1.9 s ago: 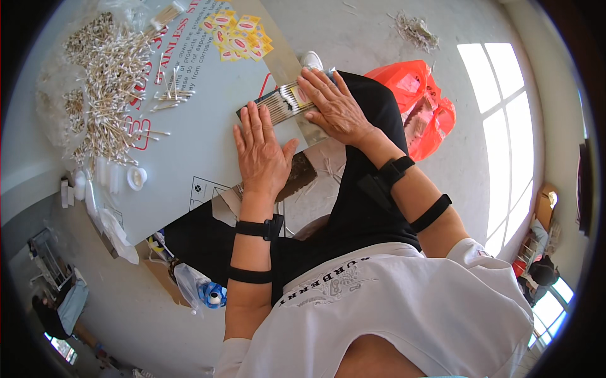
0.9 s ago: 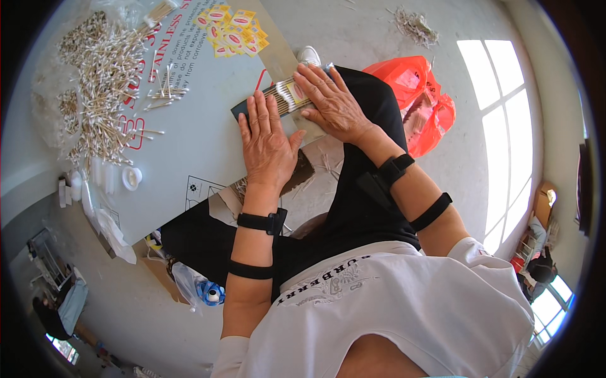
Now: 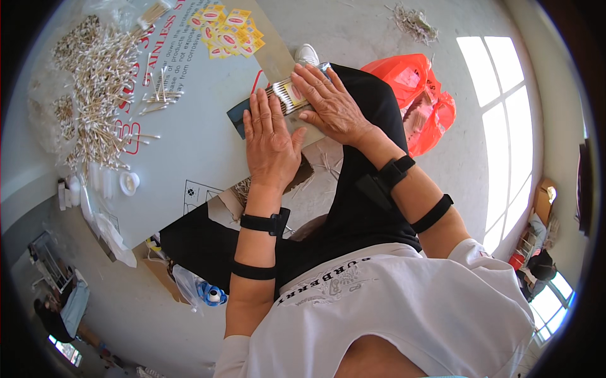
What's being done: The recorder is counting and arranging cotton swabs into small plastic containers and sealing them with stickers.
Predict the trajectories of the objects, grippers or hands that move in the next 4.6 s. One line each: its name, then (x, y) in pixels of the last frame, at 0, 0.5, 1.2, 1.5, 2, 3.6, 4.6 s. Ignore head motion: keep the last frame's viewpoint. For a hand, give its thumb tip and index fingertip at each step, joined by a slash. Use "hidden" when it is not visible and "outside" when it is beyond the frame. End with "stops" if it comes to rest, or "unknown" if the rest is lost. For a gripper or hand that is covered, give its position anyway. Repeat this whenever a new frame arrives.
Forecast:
thick bunch of cotton swabs: (274, 100) (273, 101) (272, 102) (272, 102) (272, 102) (279, 99) (292, 95)

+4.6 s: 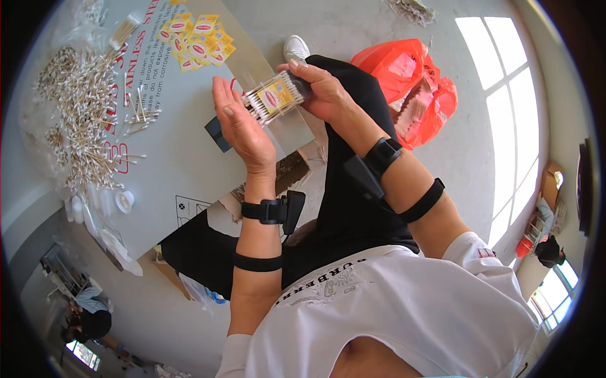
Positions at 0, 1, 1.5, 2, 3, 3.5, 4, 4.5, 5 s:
right hand: (292, 59)/(279, 67) (285, 61)/(283, 70) (286, 61)/(283, 69) (278, 70)/(281, 73) (290, 60)/(283, 70) (286, 63)/(281, 70) (286, 64)/(283, 71) (297, 63)/(290, 77) (296, 66)/(290, 76)

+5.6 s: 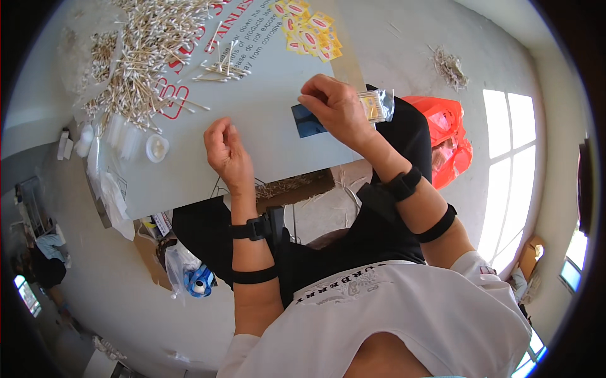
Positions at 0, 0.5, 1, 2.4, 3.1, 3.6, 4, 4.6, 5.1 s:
small bunch of cotton swabs: (225, 68) (234, 86) (253, 112) (264, 134) (275, 130) (254, 116) (264, 120) (275, 120) (269, 120)
left hand: (232, 126)/(228, 118) (233, 121)/(225, 98) (244, 124)/(243, 97) (237, 142)/(226, 136) (262, 126)/(261, 124) (216, 106)/(222, 94) (232, 107)/(232, 103) (254, 97)/(252, 95) (197, 109)/(189, 117)
right hand: (302, 99)/(309, 95) (266, 94)/(273, 91) (288, 126)/(293, 119) (290, 135)/(293, 125) (289, 136)/(290, 129) (251, 100)/(252, 95) (265, 97)/(269, 94) (274, 74)/(277, 72) (260, 80)/(262, 77)

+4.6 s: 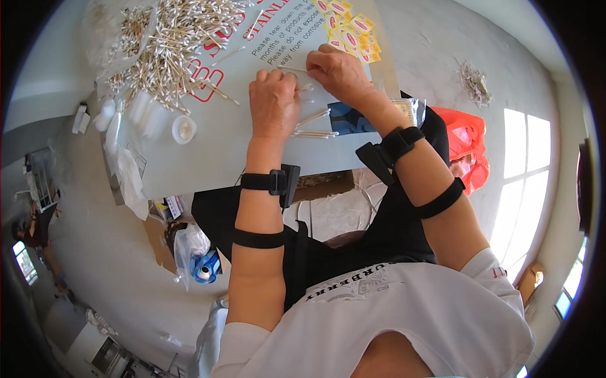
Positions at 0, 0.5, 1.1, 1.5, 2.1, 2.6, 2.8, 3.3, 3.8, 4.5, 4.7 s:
left hand: (289, 90)/(288, 87) (228, 95)/(220, 102) (291, 87)/(290, 77) (291, 104)/(290, 81) (305, 122)/(281, 91) (285, 104)/(262, 78) (295, 93)/(280, 66) (278, 100)/(264, 80) (289, 119)/(290, 113) (321, 130)/(295, 92) (310, 122)/(289, 91)
right hand: (311, 69)/(315, 67) (297, 74)/(300, 71) (289, 60)/(291, 59) (327, 90)/(319, 78) (314, 92)/(315, 87) (329, 87)/(325, 71) (317, 82)/(310, 65) (322, 89)/(316, 74) (321, 115)/(321, 109) (338, 105)/(335, 91) (325, 82)/(318, 65)

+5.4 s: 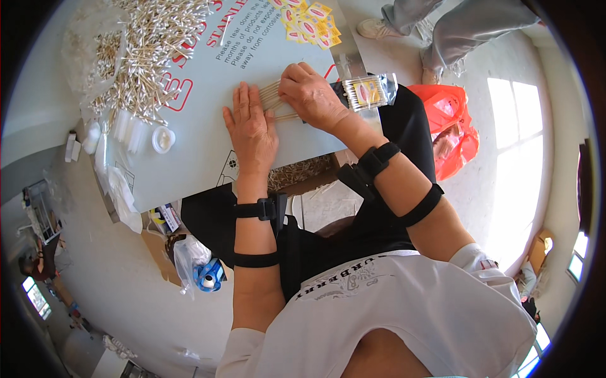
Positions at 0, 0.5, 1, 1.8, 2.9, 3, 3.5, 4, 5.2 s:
left hand: (268, 112)/(253, 86) (276, 111)/(257, 83) (278, 105)/(260, 81) (262, 96)/(254, 77) (267, 97)/(259, 82) (267, 98)/(259, 82) (268, 98)/(260, 81) (269, 98)/(260, 82) (259, 94)/(251, 77)
right hand: (286, 96)/(285, 92) (288, 89)/(291, 86) (281, 96)/(272, 78) (282, 99)/(278, 79) (273, 110)/(276, 85) (273, 110)/(276, 85) (275, 109)/(278, 85) (273, 110)/(277, 86) (286, 93)/(282, 75)

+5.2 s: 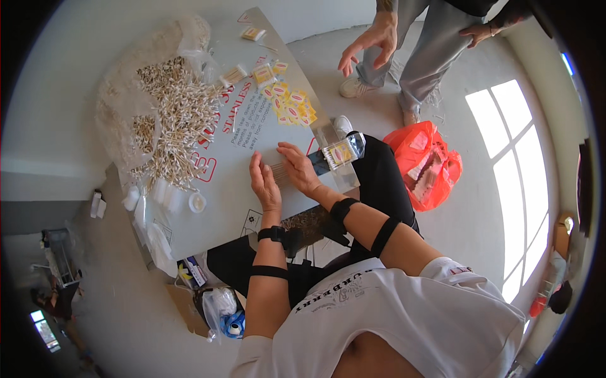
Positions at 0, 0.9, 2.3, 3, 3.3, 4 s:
small bunch of cotton swabs: (278, 172) (291, 183) (289, 180) (292, 185) (292, 183) (290, 180)
left hand: (264, 166)/(256, 154) (298, 188)/(279, 163) (296, 192)/(279, 168) (303, 195)/(283, 169) unknown
right hand: (283, 163)/(279, 150) (290, 190)/(288, 166) (295, 186)/(285, 167) (303, 191)/(291, 170) unknown

